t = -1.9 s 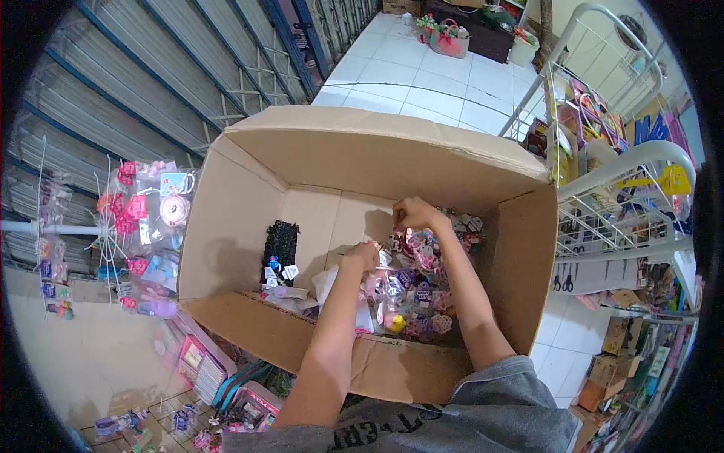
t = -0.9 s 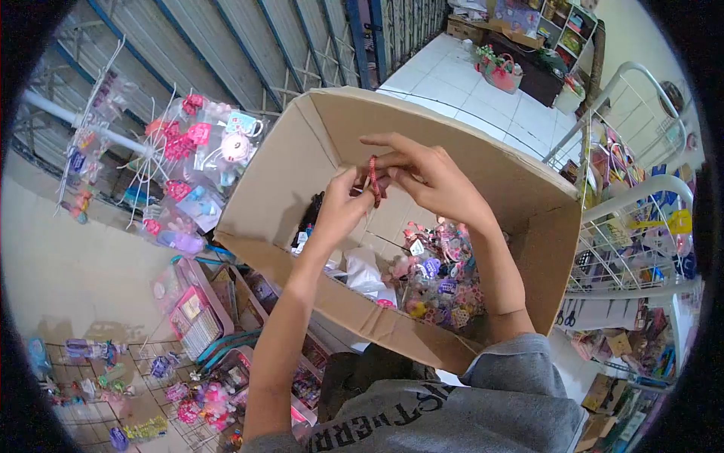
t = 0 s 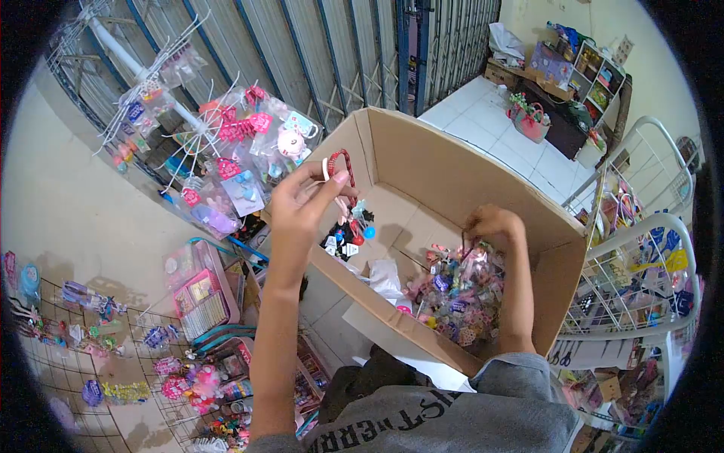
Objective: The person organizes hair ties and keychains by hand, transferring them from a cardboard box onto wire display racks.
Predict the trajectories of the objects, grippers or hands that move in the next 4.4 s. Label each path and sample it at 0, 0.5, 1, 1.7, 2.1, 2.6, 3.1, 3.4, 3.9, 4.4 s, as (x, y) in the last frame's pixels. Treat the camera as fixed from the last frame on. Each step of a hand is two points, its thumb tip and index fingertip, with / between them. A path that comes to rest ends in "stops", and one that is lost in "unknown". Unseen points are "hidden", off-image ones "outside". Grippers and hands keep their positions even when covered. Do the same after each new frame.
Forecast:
bunch of red and pink cord straps with beads: (348, 193) (224, 263) (163, 403) outside (70, 385) hidden hidden hidden hidden hidden
red cord strap with blue bead: (466, 247) (370, 230) (116, 402) hidden hidden hidden hidden hidden hidden hidden
left hand: (340, 177)/(342, 173) (153, 260)/(158, 248) (132, 426)/(130, 420) outside unknown
right hand: (473, 238)/(473, 236) (366, 198)/(376, 202) (79, 370)/(84, 365) unknown

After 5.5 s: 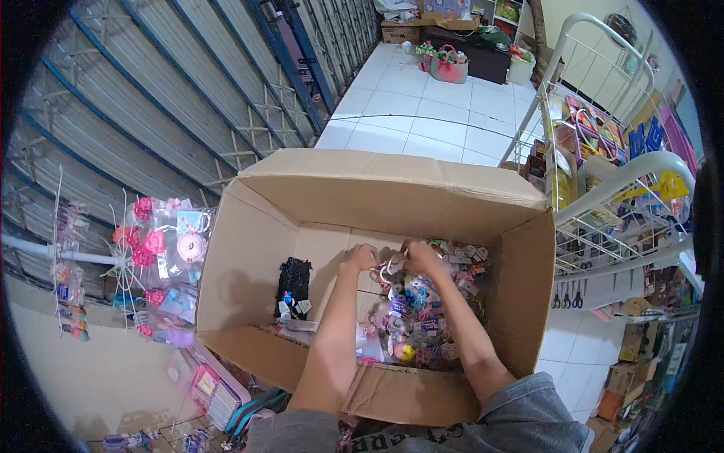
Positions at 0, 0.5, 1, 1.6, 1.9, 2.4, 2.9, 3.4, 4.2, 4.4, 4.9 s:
pink cord keychain on a dotted card: (381, 270) (327, 256) (256, 278) (178, 389) (168, 431) outside outside outside outside outside outside
cream cord keychain with yellow bell and dotted card: (398, 260) (372, 259) (344, 314) (175, 414) outside hidden hidden hidden hidden (125, 443) (189, 445)
left hand: (375, 264)/(374, 257) (317, 244)/(327, 254) (230, 268)/(249, 270) (181, 391)/(184, 390) (174, 430)/(147, 413) outside unknown
right hand: (408, 263)/(406, 250) (385, 253)/(365, 233) (378, 293)/(338, 249) (171, 334)/(168, 329) (115, 413)/(113, 407) unknown

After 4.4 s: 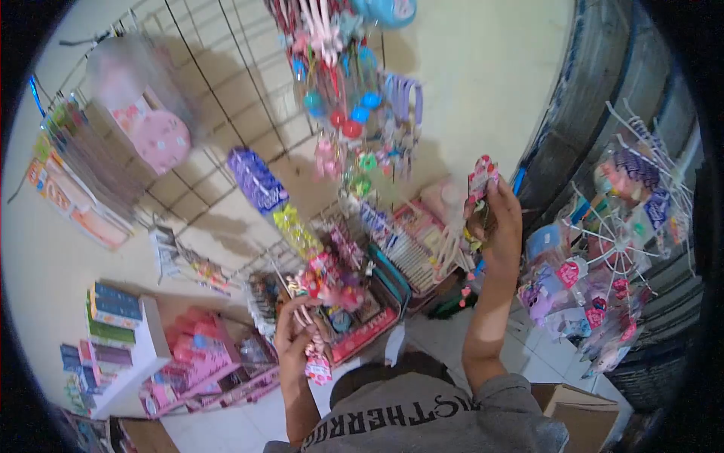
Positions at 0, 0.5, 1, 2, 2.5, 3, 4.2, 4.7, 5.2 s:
pink cord keychain on a dotted card: (311, 340) (312, 338) (318, 323) (360, 313) (368, 290) (363, 279) hidden hidden hidden
cream cord keychain with yellow bell and dotted card: (475, 210) (406, 267) (363, 271) (363, 267) hidden hidden hidden hidden hidden
left hand: (313, 326)/(305, 298) (303, 332)/(309, 327) (324, 328)/(308, 314) (325, 297)/(334, 289) (361, 316)/(368, 310) (361, 318)/(374, 317) unknown
right hand: (493, 182)/(476, 174) (411, 258)/(404, 260) (367, 271)/(363, 273) (382, 322)/(374, 313) (371, 278)/(370, 278) (365, 273)/(366, 271) outside outside outside

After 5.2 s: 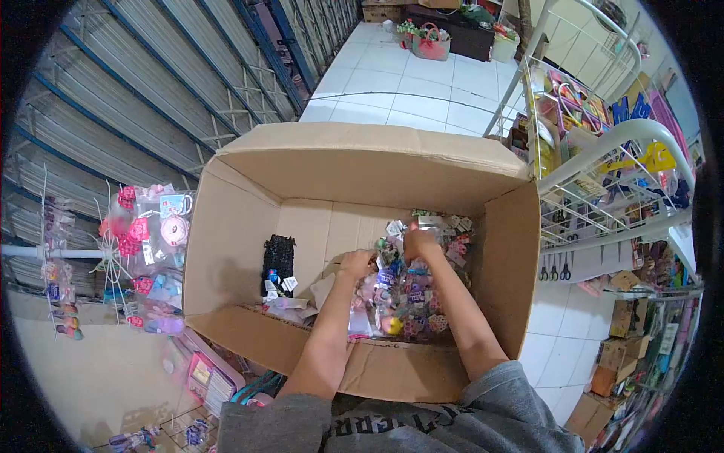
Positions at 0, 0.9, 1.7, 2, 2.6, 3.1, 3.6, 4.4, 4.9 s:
small pink figure keychain with white tag: (372, 263) (178, 384) outside outside outside outside outside hidden hidden
left hand: (370, 267)/(372, 256) (186, 400)/(174, 363) outside outside outside outside outside outside (248, 222)/(244, 212)
right hand: (411, 263)/(411, 249) (202, 356)/(198, 325) unknown

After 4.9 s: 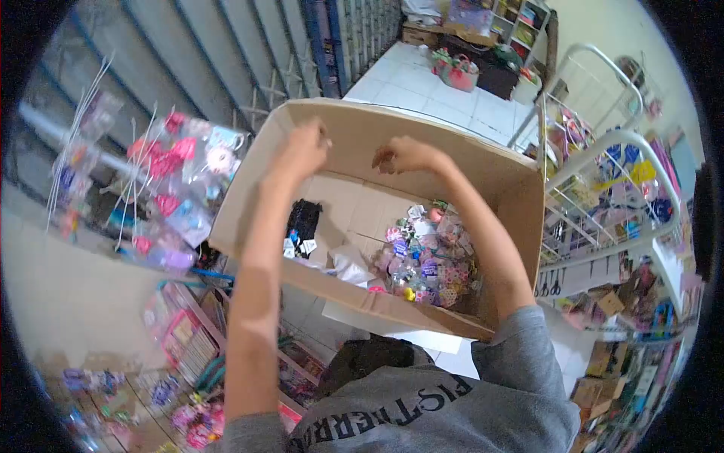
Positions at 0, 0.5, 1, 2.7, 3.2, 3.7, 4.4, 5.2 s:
black cord strap with green bead: hidden (404, 220) (406, 188) hidden (112, 436) hidden hidden hidden
clear accessory packet with purple card: hidden (397, 250) (385, 214) outside outside outside outside (54, 273)
left hand: (324, 146)/(321, 140) (401, 257)/(391, 244) (389, 210)/(389, 210) outside outside outside outside (81, 355)/(75, 342)
right hand: (381, 175)/(377, 169) (408, 226)/(403, 216) (408, 186)/(407, 182) outside (95, 419)/(96, 415) unknown

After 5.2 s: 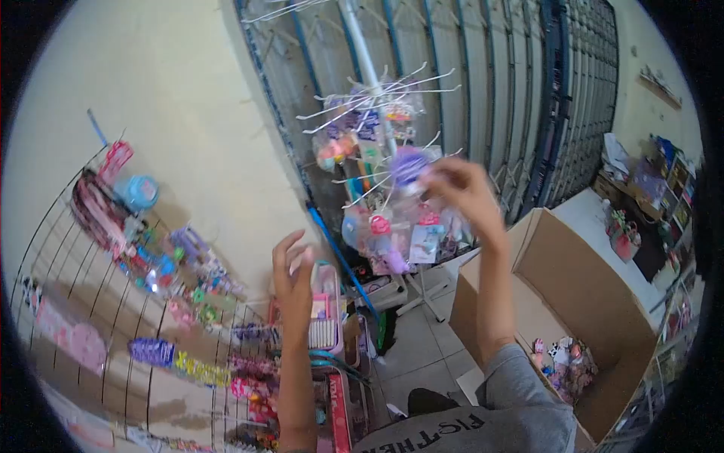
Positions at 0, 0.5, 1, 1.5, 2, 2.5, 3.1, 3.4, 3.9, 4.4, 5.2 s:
clear accessory packet with purple card: (414, 179) (493, 125) (489, 126) (489, 126) (489, 126) (435, 136) (404, 129) stops
fluffy pink pom-pom keychain: hidden hidden hidden hidden hidden hidden hidden (533, 360) (533, 360) (532, 357) (373, 301)
left hand: (305, 250)/(296, 235) (338, 132)/(315, 119) (269, 115)/(252, 117) (387, 101)/(364, 83) (346, 102)/(333, 93) (370, 110)/(372, 106) (346, 121)/(344, 115) (463, 291)/(468, 271) unknown
right hand: (427, 182)/(423, 181) (500, 126)/(497, 128) (495, 127)/(494, 131) (495, 128)/(495, 132) (495, 126)/(493, 130) (443, 129)/(442, 136) (424, 130)/(432, 139) (520, 215)/(526, 218) (540, 355)/(537, 347) (536, 362)/(535, 352) (390, 300)/(364, 308)

